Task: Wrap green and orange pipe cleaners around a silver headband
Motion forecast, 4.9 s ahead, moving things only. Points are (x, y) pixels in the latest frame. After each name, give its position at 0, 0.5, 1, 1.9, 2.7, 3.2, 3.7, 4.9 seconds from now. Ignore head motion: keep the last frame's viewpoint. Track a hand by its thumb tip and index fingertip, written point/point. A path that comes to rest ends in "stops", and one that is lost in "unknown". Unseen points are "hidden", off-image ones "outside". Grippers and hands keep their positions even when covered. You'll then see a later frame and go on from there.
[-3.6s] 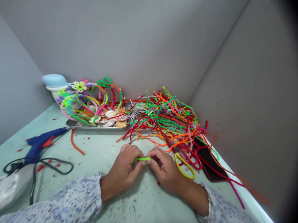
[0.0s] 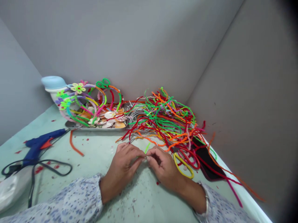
lime green pipe cleaner: (146, 152) (146, 151) (146, 152) (146, 159) (146, 160) (146, 159) (146, 160) (142, 155)
thin silver headband: (143, 139) (144, 139) (144, 139) (144, 140) (143, 139) (144, 136) (144, 136) (145, 132)

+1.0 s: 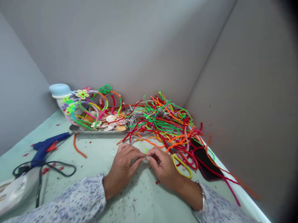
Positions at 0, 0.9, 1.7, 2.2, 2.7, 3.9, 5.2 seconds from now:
lime green pipe cleaner: (145, 153) (146, 159) (146, 160) (145, 159) (145, 160) (142, 155) (145, 161)
thin silver headband: (143, 140) (144, 141) (143, 140) (143, 138) (143, 137) (144, 134) (144, 133)
right hand: (149, 158)/(147, 158) (150, 157)/(147, 156) (151, 158)/(148, 158) (151, 157)/(148, 158) (151, 157)/(148, 158) (148, 156)/(148, 160) (150, 150)/(151, 160)

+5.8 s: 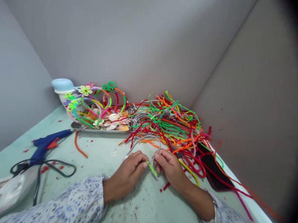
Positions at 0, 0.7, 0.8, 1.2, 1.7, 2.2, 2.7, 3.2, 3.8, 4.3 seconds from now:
lime green pipe cleaner: (150, 167) (149, 170) (149, 170) (147, 166) (147, 164) (147, 164) (147, 164) (147, 165) (146, 165) (145, 164)
right hand: (155, 154)/(156, 164) (154, 155)/(155, 165) (154, 155)/(155, 165) (154, 155)/(155, 165) (154, 153)/(157, 162) (155, 155)/(152, 159) (151, 159)/(153, 161) (151, 159)/(153, 162) stops

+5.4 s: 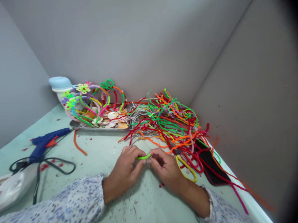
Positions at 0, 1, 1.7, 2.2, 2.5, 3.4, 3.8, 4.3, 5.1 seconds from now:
right hand: (148, 159)/(148, 158) (148, 158)/(148, 158) (149, 159)/(149, 158) (147, 160)/(147, 158) (147, 160)/(149, 159) (146, 160)/(150, 160) (148, 161)/(152, 162) (147, 161)/(151, 161) (150, 158)/(149, 154)

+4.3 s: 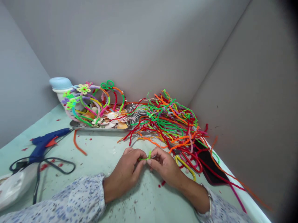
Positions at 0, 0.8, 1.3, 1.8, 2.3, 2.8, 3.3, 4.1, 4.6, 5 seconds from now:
lime green pipe cleaner: (148, 158) (146, 157) (142, 159) (142, 158) (143, 157) (143, 156) (143, 156) (143, 158) (145, 156) (145, 159)
left hand: (144, 161)/(146, 163) (143, 159)/(146, 160) (145, 160)/(142, 164) (145, 159)/(141, 166) (147, 160)/(140, 166) (146, 159)/(141, 165) (145, 157)/(141, 166) (144, 160)/(141, 168) (146, 158)/(144, 166) (145, 162)/(145, 159)
right hand: (147, 160)/(151, 161) (149, 158)/(149, 153) (149, 159)/(149, 160) (148, 161)/(149, 162) (148, 162)/(149, 163) (148, 161)/(149, 162) (148, 162)/(149, 163) (148, 166)/(148, 166) (148, 161)/(149, 163) (152, 155)/(150, 155)

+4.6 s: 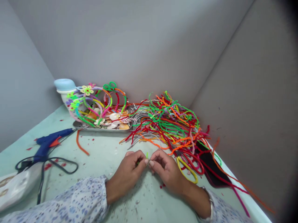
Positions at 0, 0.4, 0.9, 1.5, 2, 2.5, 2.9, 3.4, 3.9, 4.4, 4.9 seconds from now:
lime green pipe cleaner: (147, 157) (147, 160) (147, 159) (147, 158) (147, 159) (147, 158) (146, 159) (146, 159) (149, 162) stops
left hand: (148, 159)/(146, 167) (147, 163)/(147, 160) (147, 161)/(149, 160) (147, 160)/(149, 158) (147, 160)/(149, 161) (148, 160)/(149, 160) (147, 161)/(148, 162) (147, 161)/(148, 163) (147, 160)/(148, 166) stops
right hand: (150, 162)/(151, 164) (154, 157)/(152, 156) (153, 157)/(152, 157) stops

